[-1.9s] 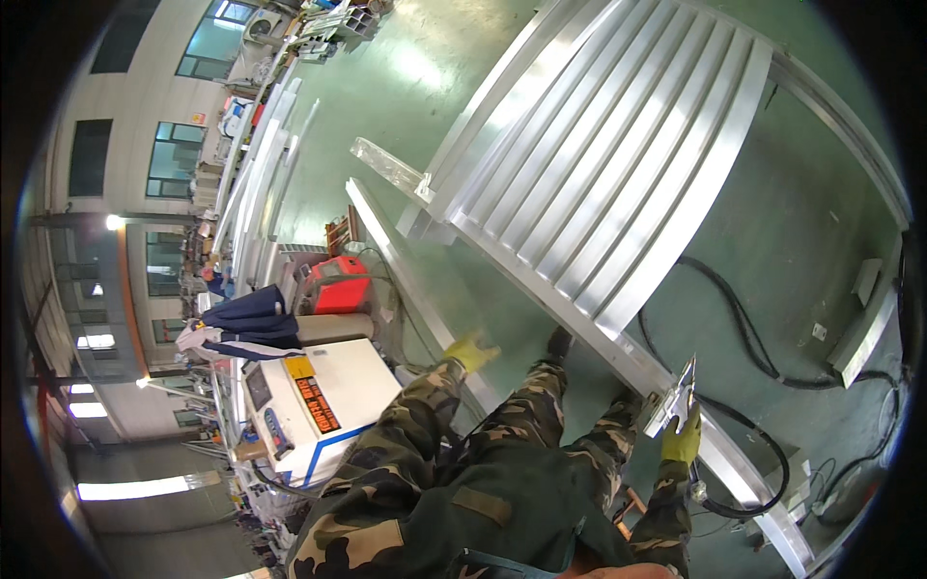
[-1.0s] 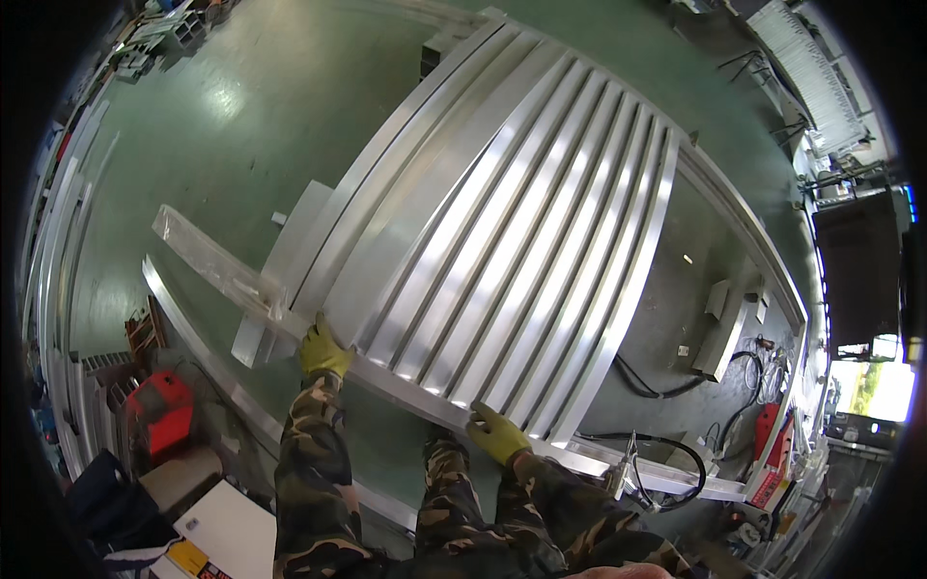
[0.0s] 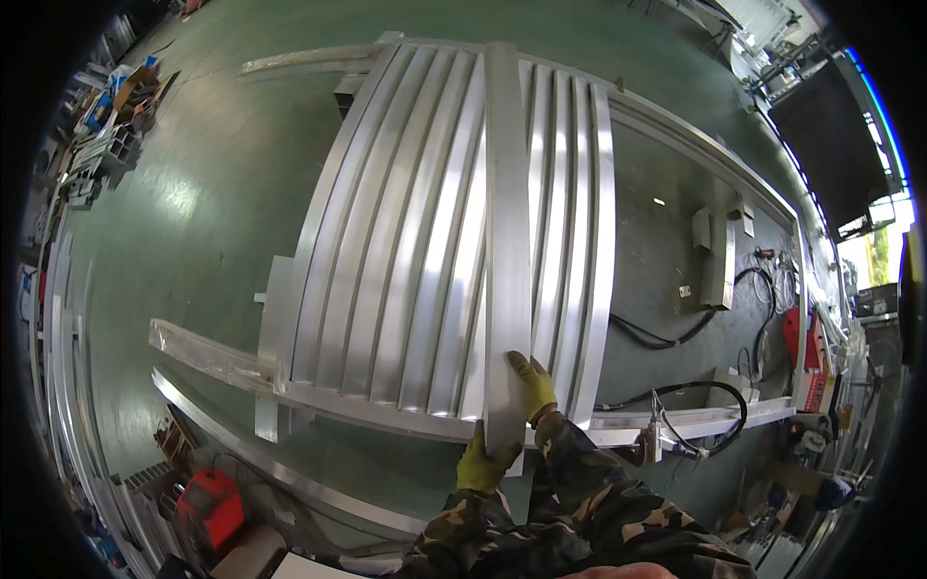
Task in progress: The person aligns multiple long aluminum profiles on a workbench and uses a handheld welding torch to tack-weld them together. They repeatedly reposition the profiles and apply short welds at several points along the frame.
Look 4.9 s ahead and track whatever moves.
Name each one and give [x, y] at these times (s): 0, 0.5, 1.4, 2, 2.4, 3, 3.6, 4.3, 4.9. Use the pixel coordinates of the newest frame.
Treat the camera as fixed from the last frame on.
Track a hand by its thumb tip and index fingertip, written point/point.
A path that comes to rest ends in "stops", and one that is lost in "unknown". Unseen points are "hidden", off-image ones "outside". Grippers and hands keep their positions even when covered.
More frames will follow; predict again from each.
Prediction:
long aluminum slat: [507, 246] [551, 247] [612, 264] [640, 276] [645, 271] [636, 269] [605, 350] [602, 361] [601, 363]
left hand: [519, 446]/[482, 419] [536, 431]/[508, 408] [589, 451]/[563, 438] [637, 430]/[611, 424] [635, 429]/[610, 425] [617, 420]/[595, 422] [604, 405]/[586, 406] [604, 403]/[581, 403] [597, 399]/[574, 397]
right hand: [514, 354]/[512, 355] [548, 339]/[538, 349] [588, 364]/[585, 360] [630, 347]/[617, 351] [629, 351]/[616, 355] [619, 349]/[610, 349] [613, 341]/[604, 340] [614, 361]/[605, 364] [593, 391]/[590, 395]

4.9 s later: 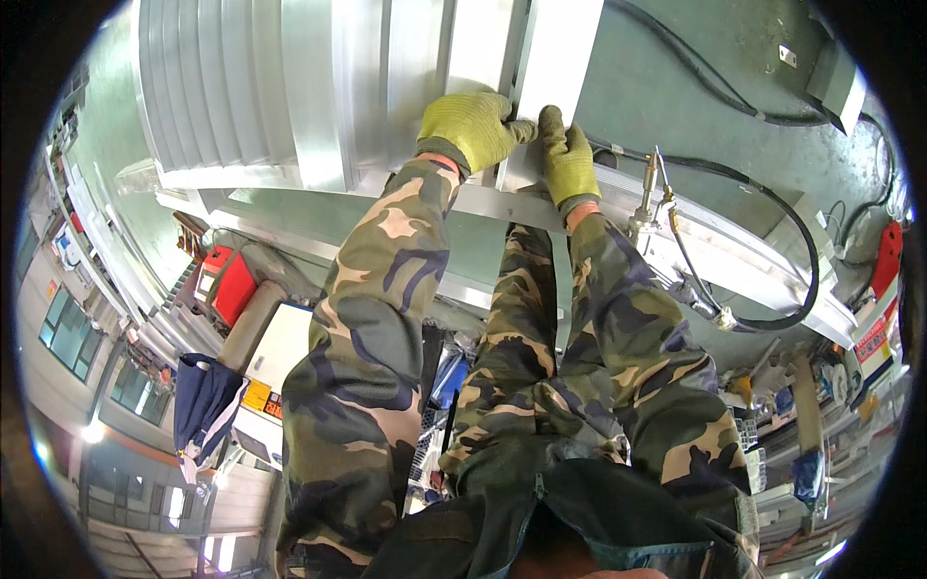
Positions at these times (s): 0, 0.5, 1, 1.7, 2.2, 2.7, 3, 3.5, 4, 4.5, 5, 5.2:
handheld welding torch: [652, 232] [652, 232] [652, 232] [652, 232] [652, 232] [652, 232] [641, 238] [630, 236] [615, 251] [642, 236] [545, 207] [519, 212]
long aluminum slat: [555, 65] [545, 82] [530, 100] [518, 111] [525, 101] [541, 91] [545, 88] [522, 94] [477, 87] [458, 85] [455, 80] [446, 89]
left hand: [532, 131]/[494, 121] [521, 126]/[489, 118] [512, 121]/[478, 107] [498, 116]/[468, 112] [509, 124]/[471, 115] [519, 124]/[484, 112] [524, 124]/[491, 113] [524, 134]/[477, 114] [501, 146]/[430, 115] [457, 141]/[418, 132] [430, 151]/[400, 144] [429, 154]/[404, 144]
right hand: [539, 114]/[557, 122] [532, 138]/[547, 148] [524, 135]/[539, 142] [513, 134]/[528, 135] [509, 149]/[528, 147] [523, 151]/[542, 139] [631, 228]/[655, 187] [653, 270]/[665, 229] [649, 285]/[657, 224] [671, 280]/[669, 206] [539, 249]/[527, 192] [506, 256]/[493, 200]

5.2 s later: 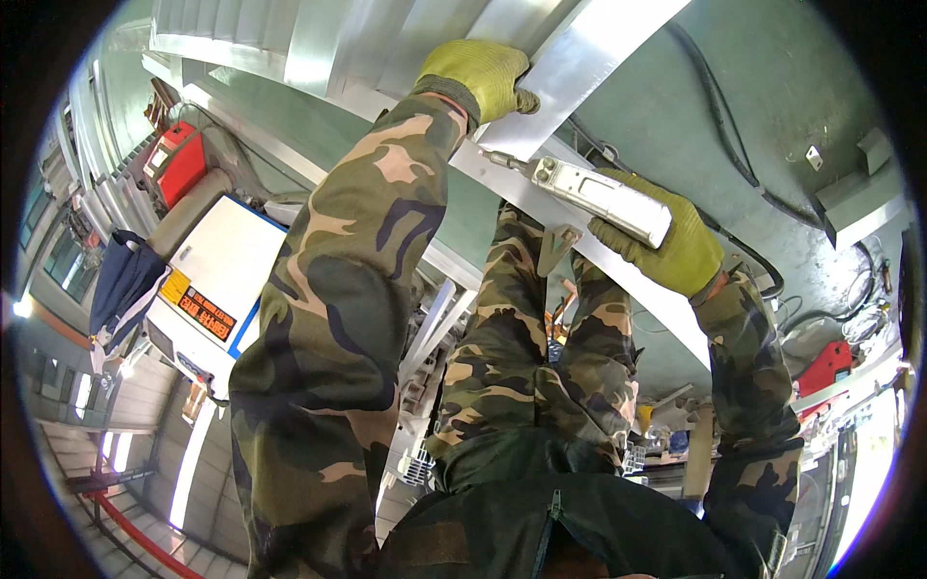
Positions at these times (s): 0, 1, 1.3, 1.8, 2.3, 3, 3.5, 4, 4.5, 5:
handheld welding torch: [597, 198] [607, 199] [610, 199] [609, 204] [620, 210] [643, 242] [638, 306] [617, 293] [627, 287] [633, 289]
long aluminum slat: [582, 55] [593, 72] [592, 74] [584, 74] [583, 78] [579, 87] [593, 81] [629, 55] stops
long aluminum slat: [316, 43] [316, 43] [316, 43] [316, 43] [316, 43] [316, 43] [316, 43] [316, 43] outside hidden
left hand: [531, 100]/[504, 78] [543, 105]/[520, 80] [543, 104]/[522, 78] [532, 102]/[508, 76] [533, 95]/[507, 69] [537, 103]/[509, 75] [548, 105]/[520, 80] [541, 83]/[515, 62] [404, 49]/[338, 6] [430, 82]/[339, 12]
right hand: [596, 237]/[600, 180] [606, 236]/[608, 187] [609, 231]/[607, 190] [609, 236]/[609, 186] [618, 238]/[621, 187] [642, 270]/[651, 218] [637, 327]/[670, 296] [625, 308]/[648, 284] [625, 318]/[651, 291] [627, 307]/[652, 287]

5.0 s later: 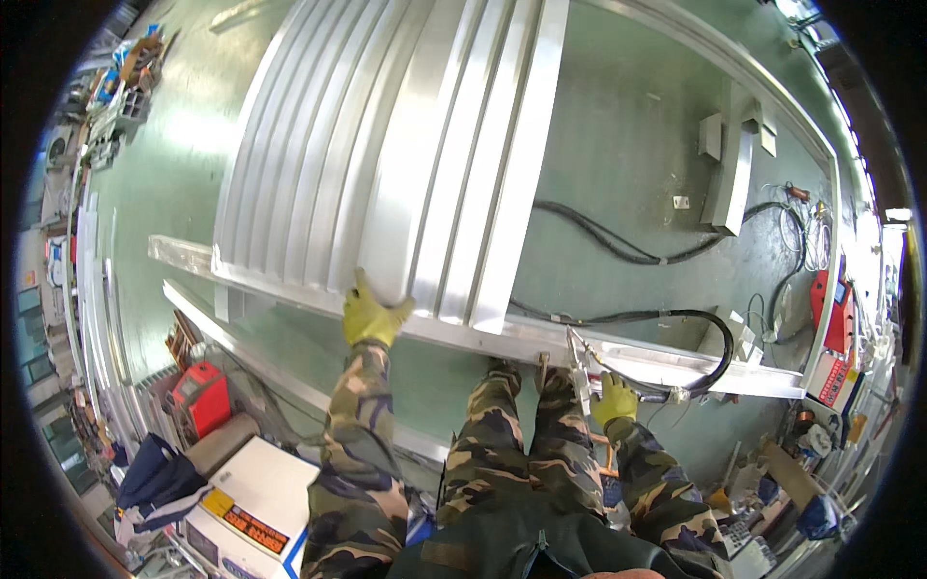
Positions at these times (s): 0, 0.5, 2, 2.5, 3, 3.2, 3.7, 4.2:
long aluminum slat: [403, 145] [503, 136] [541, 237] [534, 254] [541, 258] [540, 261] [535, 264] [527, 271]
left hand: [409, 305]/[354, 273] [504, 364]/[476, 341] [520, 314]/[497, 310] [520, 314]/[497, 306] [523, 317]/[500, 302] [523, 316]/[500, 308] [516, 310]/[495, 300] [517, 310]/[494, 300]
right hand: [592, 395]/[601, 372] [502, 266]/[512, 267] [540, 241]/[540, 248] [528, 312]/[541, 311] [534, 320]/[535, 326] [534, 319]/[539, 323] [515, 317]/[527, 319] [511, 323]/[529, 319]

